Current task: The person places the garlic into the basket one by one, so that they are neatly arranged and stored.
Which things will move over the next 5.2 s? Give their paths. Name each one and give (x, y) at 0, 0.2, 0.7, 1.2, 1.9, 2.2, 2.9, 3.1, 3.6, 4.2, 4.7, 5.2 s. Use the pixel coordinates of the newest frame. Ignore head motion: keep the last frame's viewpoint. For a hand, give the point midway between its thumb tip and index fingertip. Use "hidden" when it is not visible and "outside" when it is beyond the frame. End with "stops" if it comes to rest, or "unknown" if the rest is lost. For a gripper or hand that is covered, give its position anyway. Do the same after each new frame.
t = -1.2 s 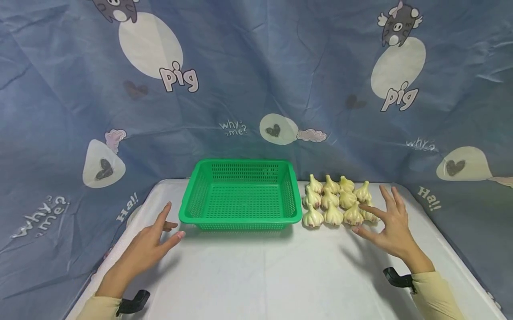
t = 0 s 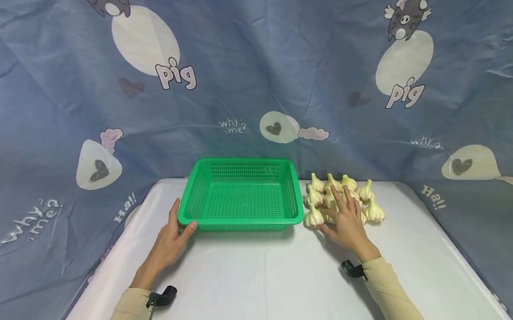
white garlic bulb: (313, 217) (313, 217) (314, 217) (314, 209) (312, 198) (312, 186) (283, 171) (273, 169) (257, 165) (236, 172) (225, 181) (221, 184)
right hand: (313, 217) (313, 218) (311, 219) (312, 211) (311, 200) (310, 188) (281, 173) (272, 172) (254, 169) (234, 175) (222, 184) (218, 186)

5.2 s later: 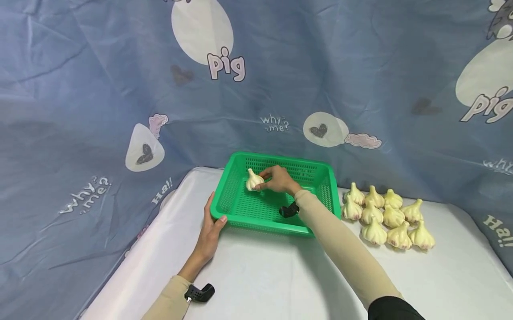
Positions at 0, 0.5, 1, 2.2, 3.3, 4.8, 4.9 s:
right hand: (251, 183) (248, 181) (248, 181) (244, 180) (286, 172) (377, 231) (378, 233)

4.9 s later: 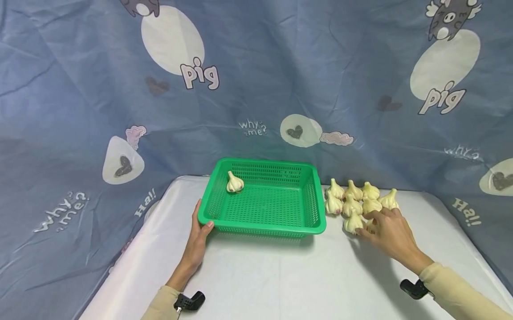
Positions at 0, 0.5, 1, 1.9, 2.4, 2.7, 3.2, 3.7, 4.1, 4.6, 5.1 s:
white garlic bulb: (354, 225) (354, 225) (351, 225) (354, 226) (355, 210) (352, 199) (330, 184) (303, 175) (289, 165) (279, 163) (269, 165)
right hand: (356, 225) (354, 228) (351, 229) (352, 228) (356, 213) (349, 201) (326, 187) (299, 178) (285, 168) (275, 166) (265, 167)

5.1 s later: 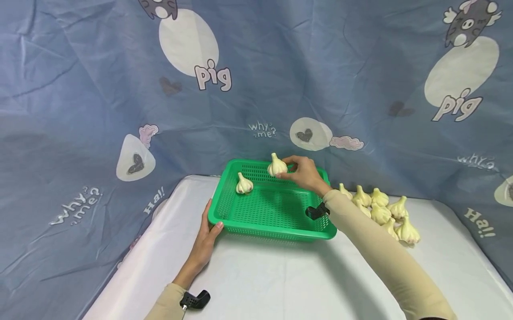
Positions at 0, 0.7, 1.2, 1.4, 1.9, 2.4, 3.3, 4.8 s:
white garlic bulb: (277, 167) (263, 170) (263, 178) (263, 179) (263, 183) (264, 187) stops
right hand: (273, 169) (260, 171) (260, 180) (260, 181) (260, 185) (261, 188) (261, 189) (332, 167)

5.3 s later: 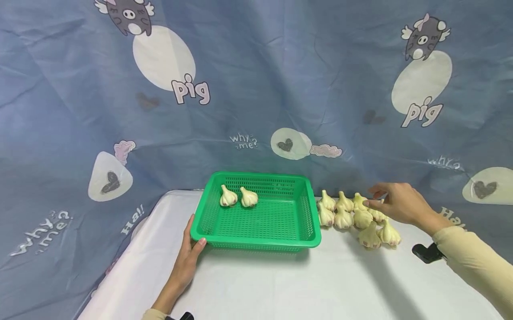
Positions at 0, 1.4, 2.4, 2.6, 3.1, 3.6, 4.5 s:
right hand: (360, 199) (362, 238) stops

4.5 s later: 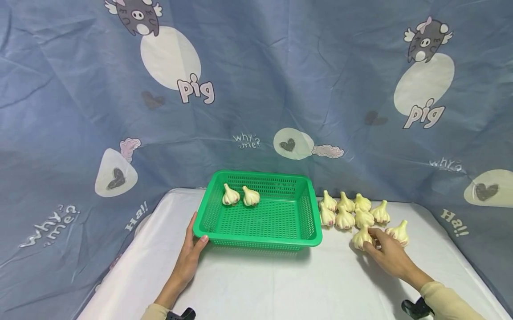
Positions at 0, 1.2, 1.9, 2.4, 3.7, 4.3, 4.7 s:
white garlic bulb: (362, 238) (354, 216) (338, 197) (317, 192) (279, 187) (273, 191) (270, 193)
right hand: (359, 236) (350, 212) (336, 194) (314, 189) (274, 184) (267, 188) (264, 192)

